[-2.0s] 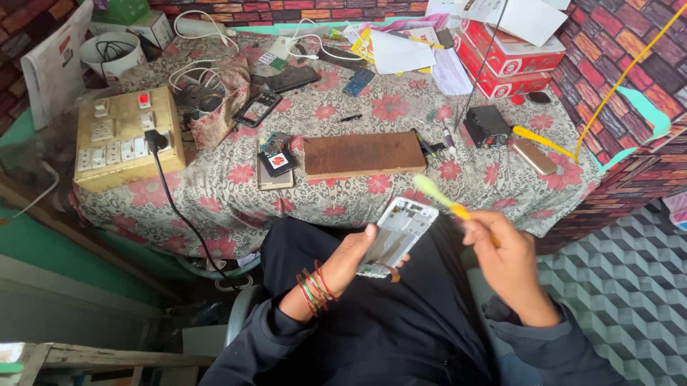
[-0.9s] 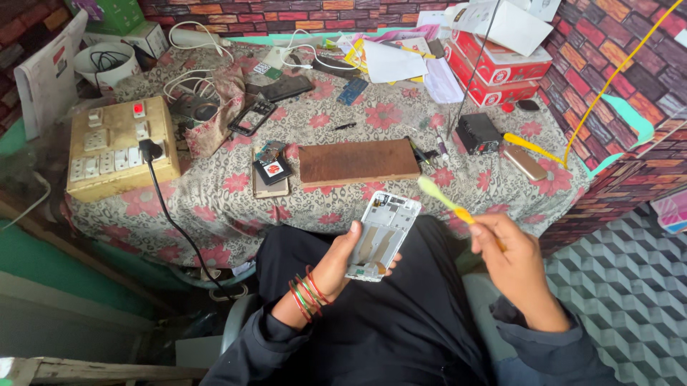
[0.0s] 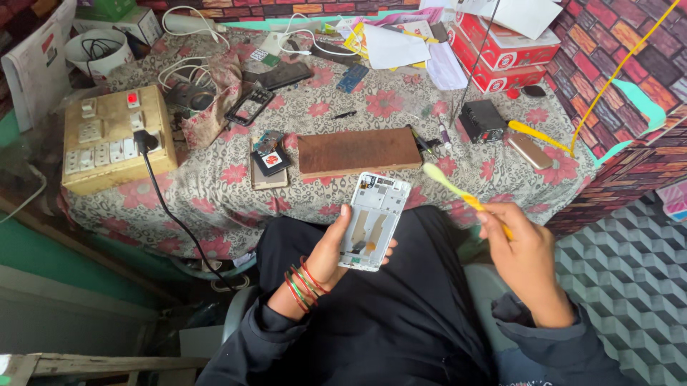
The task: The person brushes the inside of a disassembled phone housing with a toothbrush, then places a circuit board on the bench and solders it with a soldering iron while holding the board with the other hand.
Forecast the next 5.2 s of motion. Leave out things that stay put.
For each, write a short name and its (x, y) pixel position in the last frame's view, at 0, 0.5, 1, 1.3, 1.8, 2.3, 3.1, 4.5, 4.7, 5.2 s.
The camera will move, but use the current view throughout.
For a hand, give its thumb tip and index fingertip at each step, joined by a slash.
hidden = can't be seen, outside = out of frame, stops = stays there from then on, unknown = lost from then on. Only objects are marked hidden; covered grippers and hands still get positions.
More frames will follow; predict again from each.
white phone housing: (374, 222) (370, 218) (370, 218) (371, 218) (379, 223) (381, 227) (380, 224) (359, 212) (356, 209) (385, 231)
yellow toothbrush: (467, 198) (449, 224) (415, 270) (444, 216) (434, 219) (418, 231) (425, 226) (396, 261) (408, 255) (414, 231)
left hand: (342, 206)/(388, 221) (338, 203)/(385, 217) (338, 203)/(386, 217) (339, 203)/(386, 215) (348, 208)/(393, 222) (345, 208)/(397, 225) (349, 209)/(393, 222) (325, 202)/(375, 207) (323, 200)/(371, 202) (355, 215)/(398, 229)
right hand: (487, 217)/(487, 208) (471, 238)/(465, 229) (441, 275)/(435, 265) (464, 231)/(462, 220) (455, 233)/(451, 223) (438, 243)/(436, 235) (444, 238)/(444, 232) (414, 267)/(414, 263) (425, 260)/(423, 258) (434, 240)/(430, 238)

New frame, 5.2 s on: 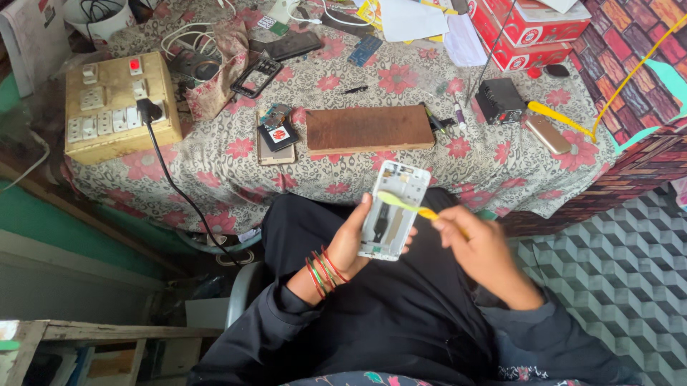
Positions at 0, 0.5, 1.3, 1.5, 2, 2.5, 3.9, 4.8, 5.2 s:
white phone housing: (393, 211) (401, 220) (392, 211) (391, 211) (382, 203) (365, 184) (355, 136) (351, 131) (351, 131)
yellow toothbrush: (423, 212) (441, 200) (455, 192) (430, 211) (450, 190) (475, 147) (432, 114) stops
left hand: (363, 194)/(407, 209) (374, 201)/(415, 220) (365, 193)/(408, 210) (363, 193)/(405, 211) (354, 185)/(399, 201) (341, 174)/(382, 181) (362, 159)/(363, 150) (286, 114)/(265, 103) (287, 105)/(264, 84)
right hand: (443, 221)/(439, 219) (456, 214)/(453, 212) (468, 209)/(465, 209) (449, 224)/(445, 223) (465, 208)/(461, 205) (477, 163)/(472, 156) (435, 126)/(437, 119) (429, 132)/(433, 121) (428, 134)/(433, 122)

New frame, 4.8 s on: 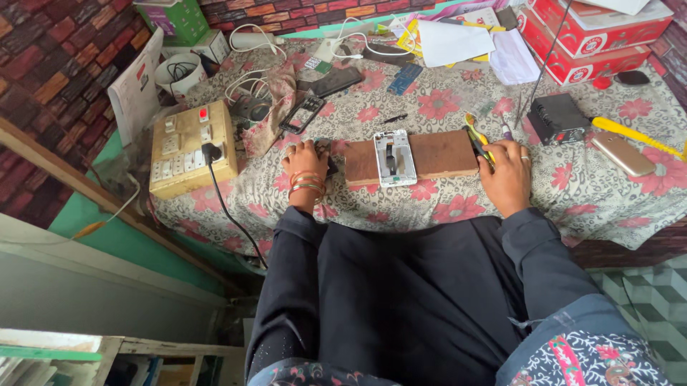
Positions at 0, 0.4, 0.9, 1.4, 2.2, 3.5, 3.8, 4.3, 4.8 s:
white phone housing: (394, 158) (394, 158) (394, 158) (394, 158) (361, 163) (329, 169) stops
teal phone circuit board: (321, 147) (319, 141) (337, 183) (384, 169) (386, 164) (377, 167) (386, 163) (394, 157) (394, 157)
yellow soldering iron: (616, 129) (616, 129) (616, 129) (616, 129) (616, 129) (616, 129) (618, 129) (629, 129) (642, 125)
left hand: (331, 145)/(313, 136) (332, 137)/(311, 120) (339, 194)/(331, 177) (382, 181)/(368, 164) (379, 191)/(377, 170) (370, 200)/(371, 178) (375, 195)/(379, 176) (425, 182)/(430, 160) (465, 184)/(471, 163)
right hand: (479, 155)/(483, 143) (478, 157)/(483, 145) (660, 182)/(659, 179) unknown

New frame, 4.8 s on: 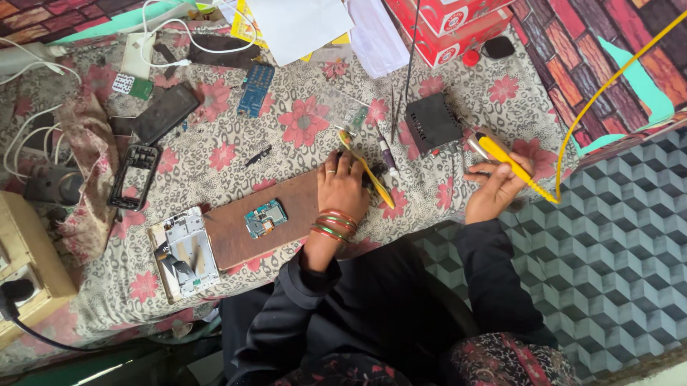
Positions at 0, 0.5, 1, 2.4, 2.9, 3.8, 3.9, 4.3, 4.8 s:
black and green screwdriver: (364, 171) (374, 166) (224, 255) (244, 245) (238, 258) (236, 252) (237, 251) (235, 244) (243, 255)
yellow soldering iron: (500, 155) (495, 154) (490, 154) (488, 156) (487, 155) (507, 130) (510, 157) (344, 215) (296, 211)
left hand: (358, 185)/(359, 162) (362, 175)/(364, 160) (231, 265)/(226, 257) (248, 248)/(243, 244) (239, 261)/(236, 259) (248, 250)/(237, 247) (254, 245)/(243, 241) (251, 238)/(248, 233) (258, 247)/(259, 239)
right hand: (509, 160)/(516, 148) (503, 157)/(512, 146) (518, 150)/(524, 137) (518, 153)/(521, 139) (517, 153)/(516, 141) (562, 159)/(542, 137) (555, 162)/(538, 143) (397, 191)/(396, 180) (351, 190)/(351, 179)

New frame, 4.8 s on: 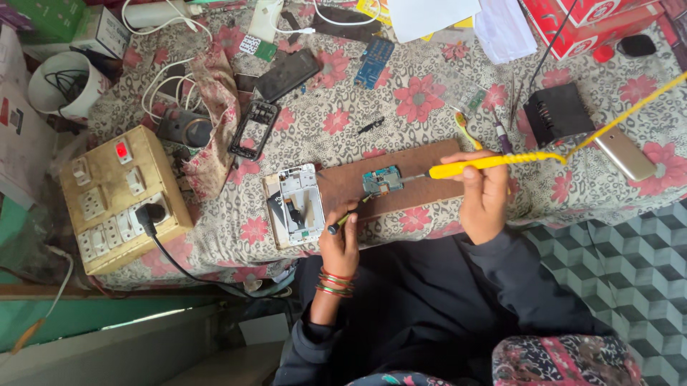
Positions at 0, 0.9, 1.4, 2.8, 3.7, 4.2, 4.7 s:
yellow soldering iron: (457, 168) (432, 170) (438, 181) (430, 182) (411, 165) (457, 174) (447, 180)
right hand: (469, 168)/(467, 158) (435, 173)/(434, 163) (446, 182)/(443, 172) (432, 185)/(433, 173) (402, 182)/(421, 148) (447, 183)/(481, 144) (439, 187)/(467, 155)

